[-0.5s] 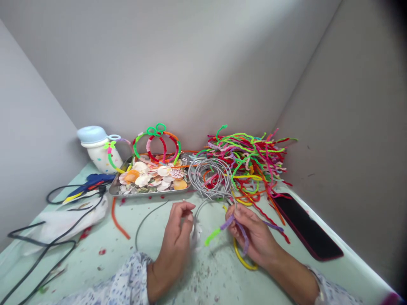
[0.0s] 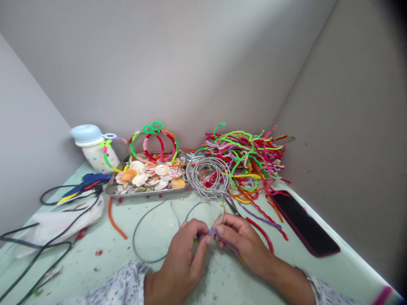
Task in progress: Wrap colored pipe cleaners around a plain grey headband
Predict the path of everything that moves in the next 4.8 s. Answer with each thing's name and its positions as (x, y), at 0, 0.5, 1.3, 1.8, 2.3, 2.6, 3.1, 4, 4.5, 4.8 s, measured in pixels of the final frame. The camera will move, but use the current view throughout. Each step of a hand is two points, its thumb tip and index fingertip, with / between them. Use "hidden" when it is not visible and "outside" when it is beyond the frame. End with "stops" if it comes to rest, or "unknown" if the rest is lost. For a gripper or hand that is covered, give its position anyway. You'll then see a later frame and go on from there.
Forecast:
grey headband with green-wrapped end: (223, 212) (226, 212) (246, 235) (252, 222) (216, 196) (197, 183) (220, 210) (216, 231) (215, 227) (221, 207)
purple pipe cleaner: (223, 240) (209, 233) (228, 272) (231, 285) (211, 246) (202, 226) (222, 242) (230, 269) (230, 262) (218, 250)
left hand: (208, 235)/(210, 239) (209, 235)/(213, 236) (209, 260)/(221, 259) (204, 262)/(216, 265) unknown
right hand: (215, 227)/(215, 236) (214, 235)/(214, 238) (208, 235)/(203, 240) unknown

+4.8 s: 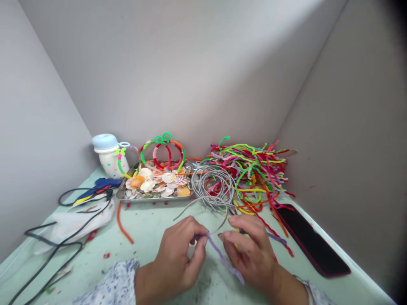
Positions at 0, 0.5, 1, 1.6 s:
purple pipe cleaner: (223, 258) (215, 248) (220, 257) (230, 267)
left hand: (204, 241)/(209, 242) (201, 236)/(207, 238) (204, 244)/(212, 242) (204, 250)/(215, 248)
right hand: (229, 236)/(225, 237) (215, 240)/(207, 244) (211, 241)/(212, 242) (214, 246)/(218, 250)

